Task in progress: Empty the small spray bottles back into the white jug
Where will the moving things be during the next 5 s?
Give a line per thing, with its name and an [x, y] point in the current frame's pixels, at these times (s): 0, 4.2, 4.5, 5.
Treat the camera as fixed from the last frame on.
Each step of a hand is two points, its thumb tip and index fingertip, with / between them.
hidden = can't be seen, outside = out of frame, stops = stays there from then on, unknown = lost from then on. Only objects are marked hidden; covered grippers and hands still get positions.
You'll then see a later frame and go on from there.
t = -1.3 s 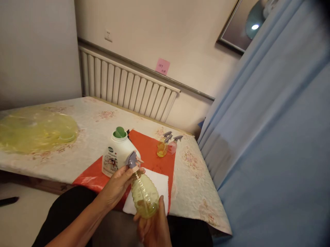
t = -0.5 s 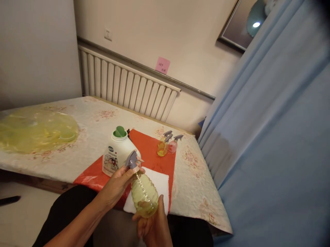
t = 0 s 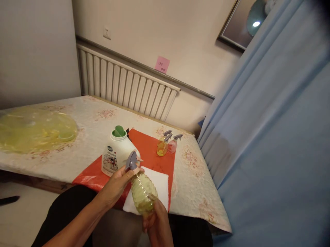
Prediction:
yellow ribbed spray bottle with grey trigger: [143, 192] [134, 134] stops
yellow-green ribbed spray bottle: [162, 149] [162, 159] [154, 185] [149, 214]
grey spray head with pale yellow collar: [168, 138] [170, 144] [165, 161] [160, 181]
left hand: [138, 168]/[141, 165] [129, 187]/[132, 190] [146, 174]/[149, 167] [154, 187]/[158, 184]
right hand: [156, 197]/[147, 193] [157, 166]/[162, 156] [148, 195]/[152, 177] [139, 219]/[144, 191]

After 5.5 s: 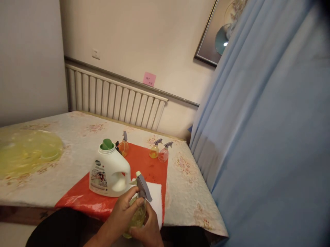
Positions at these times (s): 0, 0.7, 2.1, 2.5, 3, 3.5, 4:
grey spray head with pale yellow collar: [143, 187] [139, 187] [141, 188] [141, 186] [136, 171] [120, 162] [111, 165]
left hand: [143, 197]/[144, 196] [141, 201]/[144, 189] [141, 199]/[145, 191] [142, 201]/[146, 192] [141, 186]/[142, 179] [128, 174]/[130, 170] [120, 177]/[123, 170]
right hand: [127, 230]/[135, 205] [128, 231]/[135, 201] [130, 230]/[137, 200] [131, 230]/[137, 198] [130, 232]/[139, 200] stops

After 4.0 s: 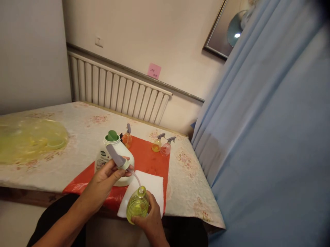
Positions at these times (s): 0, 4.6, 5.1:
yellow-green ribbed spray bottle: [138, 206] [119, 128] [131, 145]
grey spray head with pale yellow collar: [117, 156] hidden [83, 195]
right hand: [133, 220]/[141, 192] [125, 126]/[117, 120] [131, 153]/[134, 138]

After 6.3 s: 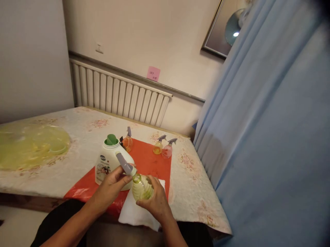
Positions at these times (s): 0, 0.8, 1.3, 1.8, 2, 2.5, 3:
yellow-green ribbed spray bottle: [142, 189] [139, 204] [138, 206] [139, 207] [138, 208] [139, 210] [140, 211]
grey spray head with pale yellow collar: [125, 165] [135, 172] [141, 169] [144, 168] [145, 168] [148, 170] [149, 170]
left hand: [134, 174]/[134, 166] [139, 186]/[144, 180] [145, 180]/[148, 177] [146, 178]/[146, 174] [146, 178]/[147, 174] [147, 179]/[149, 175] [148, 179]/[149, 177]
right hand: [138, 204]/[146, 175] [131, 219]/[138, 187] [134, 216]/[137, 191] [136, 215]/[138, 193] [137, 217]/[139, 193] [139, 219]/[139, 194] [140, 219]/[139, 195]

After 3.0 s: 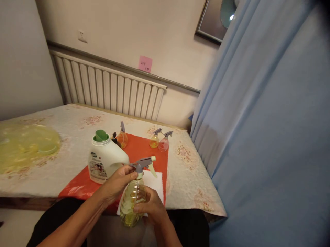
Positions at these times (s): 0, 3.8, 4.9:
yellow-green ribbed spray bottle: [132, 205] [131, 133] [131, 133]
grey spray head with pale yellow collar: [142, 165] [132, 123] [132, 123]
pink spray bottle: [163, 144] [148, 176] [145, 204]
grey spray head with pale green collar: [168, 134] [155, 152] [148, 175]
left hand: [140, 174]/[142, 171] [134, 168]/[135, 166] [148, 182]/[150, 179]
right hand: [133, 213]/[133, 189] [144, 182]/[153, 164] [138, 231]/[145, 192]

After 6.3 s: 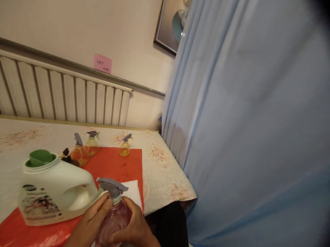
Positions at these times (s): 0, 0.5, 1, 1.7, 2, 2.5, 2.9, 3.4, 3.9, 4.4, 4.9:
pink spray bottle: [113, 224] [112, 226] [112, 228] [110, 230] [110, 230] [108, 231] [108, 232] [107, 232] [106, 232] [107, 228] [103, 229]
grey spray head with pale green collar: [112, 188] [114, 187] [112, 189] [111, 190] [110, 189] [110, 189] [107, 193] [107, 193] [108, 190] [81, 185] [49, 180]
left hand: [112, 197]/[113, 193] [111, 200]/[116, 189] [115, 202]/[120, 192] [115, 202]/[118, 195] [113, 202]/[117, 197] [114, 201]/[114, 193] [109, 204]/[116, 199] [108, 203]/[117, 193] [110, 207]/[112, 196] [97, 194]/[98, 189] [65, 188]/[74, 178]
right hand: outside/[116, 202] outside/[116, 199] outside/[115, 200] outside/[116, 198] outside/[115, 199] outside/[113, 200] outside/[114, 199] outside/[112, 200] outside/[111, 201] [109, 241]/[111, 202] [105, 242]/[107, 204]

